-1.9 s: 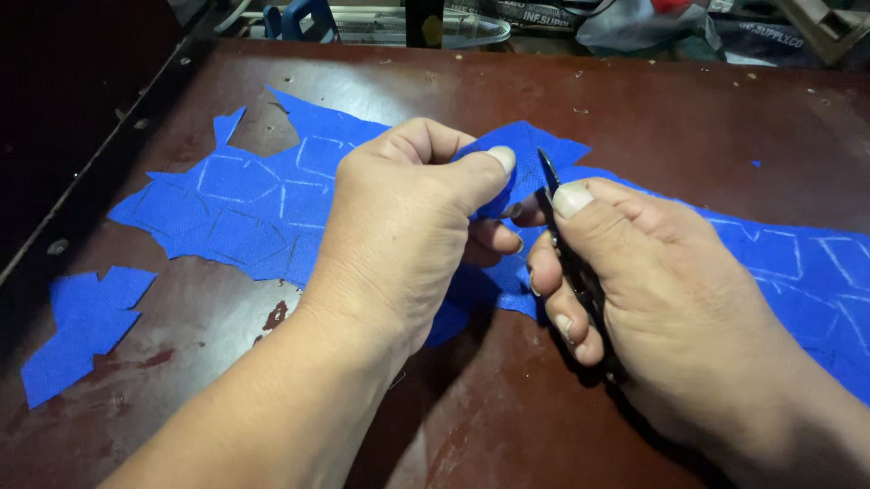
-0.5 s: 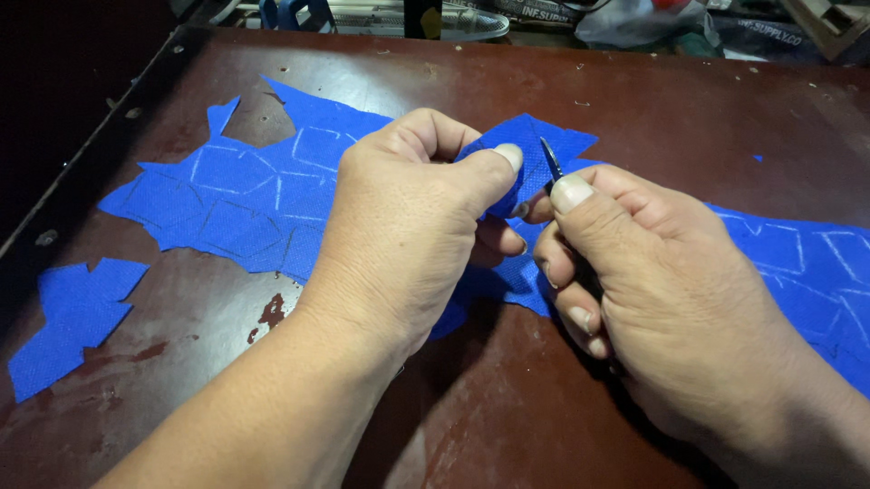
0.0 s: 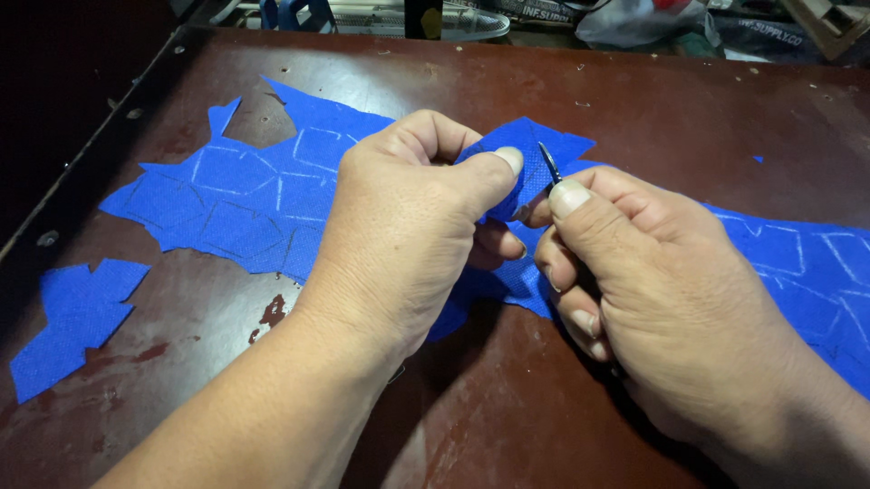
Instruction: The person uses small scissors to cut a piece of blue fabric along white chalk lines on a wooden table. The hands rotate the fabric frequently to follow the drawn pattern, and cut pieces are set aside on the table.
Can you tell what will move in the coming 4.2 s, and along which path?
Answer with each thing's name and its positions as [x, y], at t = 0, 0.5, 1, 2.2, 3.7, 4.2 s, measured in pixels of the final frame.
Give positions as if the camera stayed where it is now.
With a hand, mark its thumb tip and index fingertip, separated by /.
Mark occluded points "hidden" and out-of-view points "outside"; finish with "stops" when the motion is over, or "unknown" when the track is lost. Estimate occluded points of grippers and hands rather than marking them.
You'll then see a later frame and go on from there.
small blue fabric piece: [525, 160] [531, 164] [534, 169] [525, 175] [510, 157] [505, 149]
left hand: [516, 155]/[495, 170] [518, 131]/[500, 175] [521, 138]/[497, 185] [523, 138]/[504, 185] [520, 159]/[513, 146] [505, 148]/[499, 139]
right hand: [556, 190]/[531, 230] [553, 184]/[533, 229] [564, 180]/[555, 268] [576, 175]/[554, 206] [564, 180]/[545, 270] [571, 179]/[523, 208]

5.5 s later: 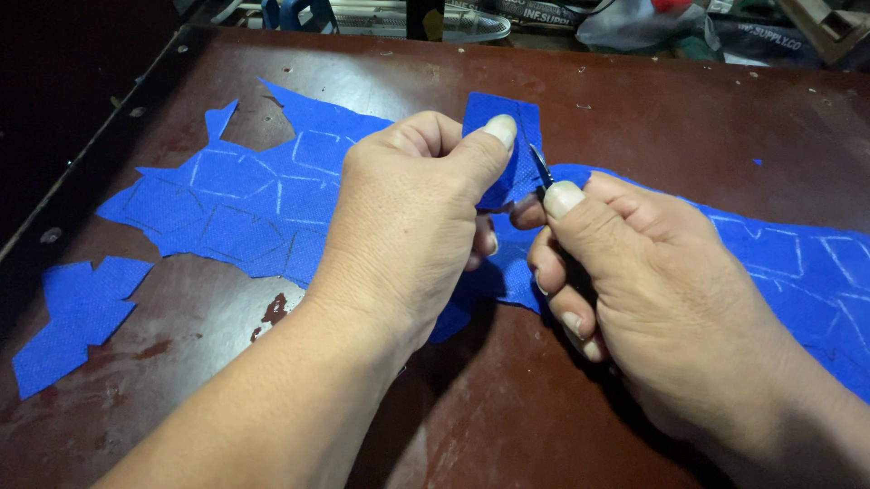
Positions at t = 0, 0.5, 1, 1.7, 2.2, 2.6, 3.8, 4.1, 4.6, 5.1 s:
small black scissors: [572, 264] [575, 264] [574, 269] [577, 268] [577, 270] [579, 267] [581, 266] [583, 267] [590, 254] [577, 262]
small blue fabric piece: [506, 147] [509, 150] [509, 152] [520, 165] [518, 164] [529, 173] [535, 184] [540, 188] [505, 146] [484, 132]
left hand: [508, 117]/[473, 180] [511, 122]/[474, 187] [507, 123]/[473, 188] [521, 136]/[484, 192] [511, 122]/[475, 185] [526, 135]/[492, 193] [529, 156]/[502, 204] [534, 158]/[496, 208] [495, 156]/[480, 147] [480, 138]/[462, 138]
right hand: [555, 186]/[514, 224] [557, 188]/[521, 224] [553, 193]/[523, 225] [556, 186]/[552, 265] [551, 186]/[551, 262] [558, 184]/[559, 261] [562, 184]/[565, 245] [560, 180]/[558, 232] [589, 175]/[538, 203] [561, 188]/[505, 214]

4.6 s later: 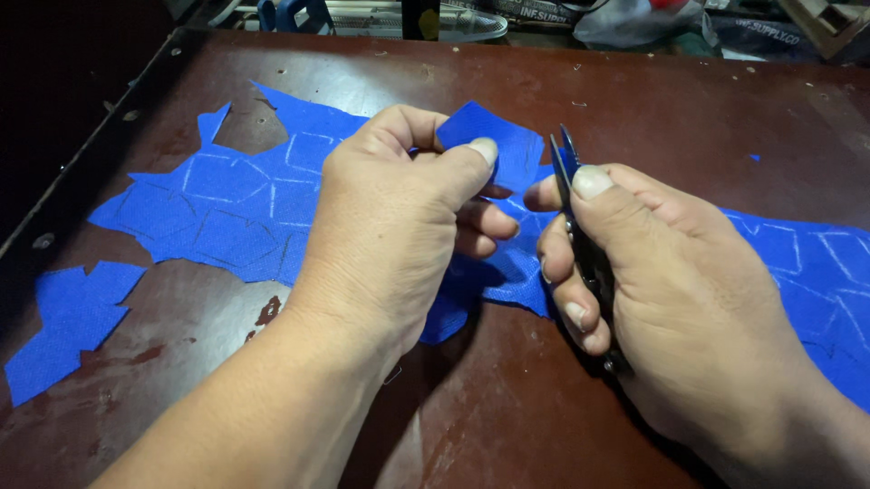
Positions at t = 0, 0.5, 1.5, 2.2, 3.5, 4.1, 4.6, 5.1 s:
small black scissors: [586, 251] [572, 260] [574, 267] [575, 265] [593, 248] [579, 255] [570, 263] [567, 268]
small blue fabric piece: [498, 144] [476, 130] [497, 150] [499, 157] [501, 145] [469, 109] [495, 126] [507, 134]
left hand: [488, 154]/[473, 146] [473, 136]/[454, 137] [496, 155]/[489, 152] [508, 166]/[499, 155] [493, 146]/[485, 141] [472, 119]/[449, 127] [488, 136]/[493, 132] [490, 133]/[483, 137]
right hand: [584, 172]/[533, 201] [555, 186]/[499, 213] [552, 186]/[513, 217] [554, 183]/[520, 218] [588, 170]/[548, 196] [564, 181]/[514, 191] [550, 185]/[498, 208] [542, 191]/[503, 227]

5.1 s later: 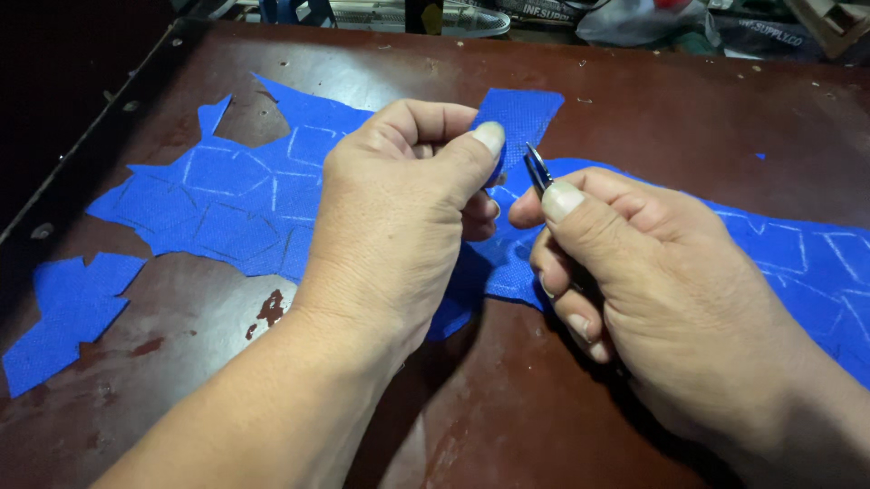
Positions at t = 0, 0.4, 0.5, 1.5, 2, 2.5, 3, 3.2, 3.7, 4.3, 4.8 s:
small black scissors: [572, 264] [570, 265] [570, 266] [568, 266] [565, 266] [565, 266] [559, 268] [559, 269] [559, 270] [606, 234] [612, 234]
small blue fabric piece: [514, 128] [519, 136] [519, 137] [516, 136] [511, 131] [509, 146] [512, 150] [511, 152] [503, 142] [513, 121] [524, 147]
left hand: [497, 126]/[489, 131] [504, 136]/[491, 138] [503, 135]/[492, 136] [500, 135]/[490, 130] [493, 133]/[486, 130] [472, 122]/[483, 107] [476, 119]/[473, 123] [475, 118]/[475, 126] [462, 115]/[469, 96] [512, 139]/[474, 145] [516, 169]/[499, 133]
right hand: [549, 186]/[508, 222] [546, 189]/[509, 224] [545, 192]/[509, 224] [539, 196]/[509, 227] [535, 196]/[500, 229] [539, 189]/[502, 238] [532, 198]/[498, 243] [527, 201]/[497, 248] [529, 198]/[499, 248] [547, 189]/[554, 192] [561, 185]/[559, 179]

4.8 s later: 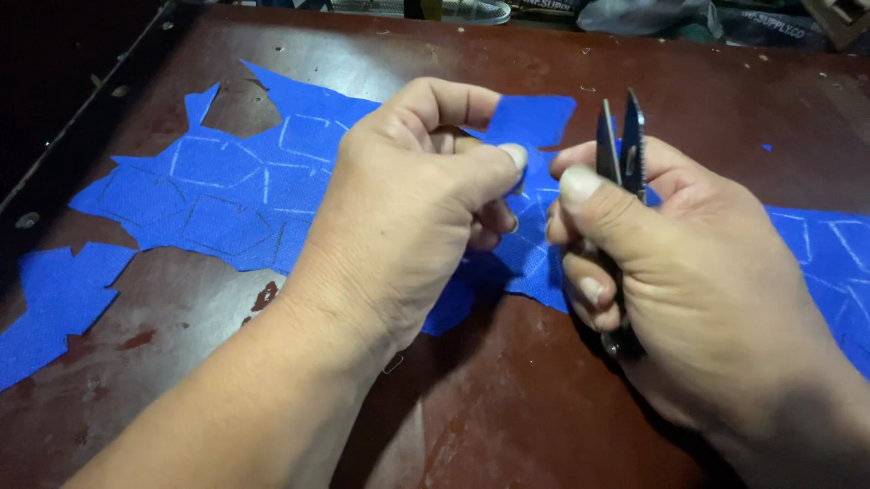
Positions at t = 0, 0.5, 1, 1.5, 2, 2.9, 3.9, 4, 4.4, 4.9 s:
small black scissors: [617, 224] [593, 239] [592, 240] [592, 242] [592, 243] [603, 243] [593, 241] stops
small blue fabric piece: [527, 133] [536, 149] [543, 163] [545, 167] [549, 168] [551, 179] [540, 163] [542, 168] [546, 174] [551, 182]
left hand: [520, 157]/[502, 119] [514, 122]/[510, 145] [515, 143]/[506, 170] [520, 152]/[507, 179] [538, 131]/[504, 176] [537, 145]/[508, 187] [523, 141]/[509, 173] [525, 144]/[502, 179] [537, 144]/[503, 182] [550, 147]/[510, 186]
right hand: [566, 173]/[563, 168] [593, 146]/[548, 248] [580, 146]/[553, 241] [580, 152]/[558, 230] [579, 153]/[561, 234] [588, 146]/[576, 240] [591, 147]/[554, 247] [585, 147]/[559, 249] [578, 155]/[564, 232] [584, 148]/[563, 249]

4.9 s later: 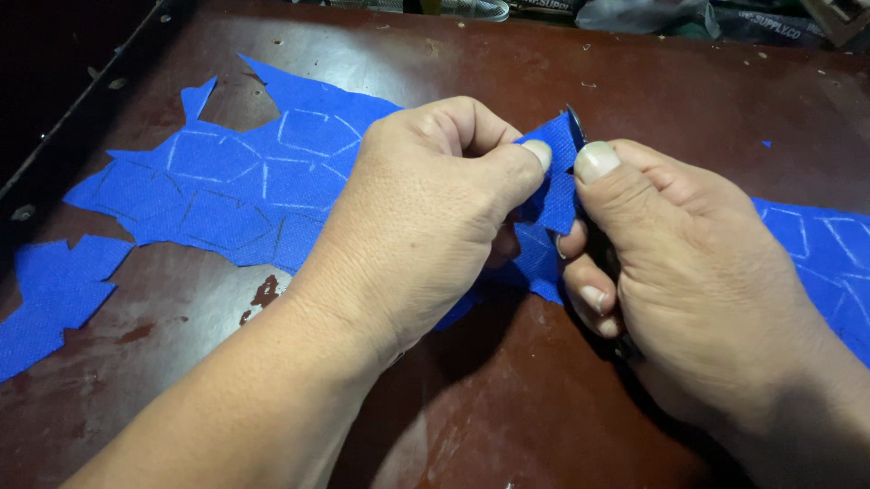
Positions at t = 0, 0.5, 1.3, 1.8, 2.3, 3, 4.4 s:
small black scissors: [597, 238] [600, 236] [592, 237] [590, 237] [579, 245] [579, 244] [587, 247]
small blue fabric piece: [555, 174] [554, 175] [518, 129] [483, 114] [491, 141] [501, 147] [500, 145]
left hand: [554, 139]/[514, 177] [544, 149]/[513, 181] [496, 119]/[515, 100] [454, 127]/[457, 85] [465, 115]/[471, 106] [477, 123]/[485, 111] [477, 117]/[483, 108]
right hand: [587, 140]/[566, 242] [583, 142]/[577, 228] [587, 148]/[524, 182] [580, 147]/[523, 181] [557, 161]/[502, 203] [557, 164]/[505, 206] [561, 159]/[526, 209]

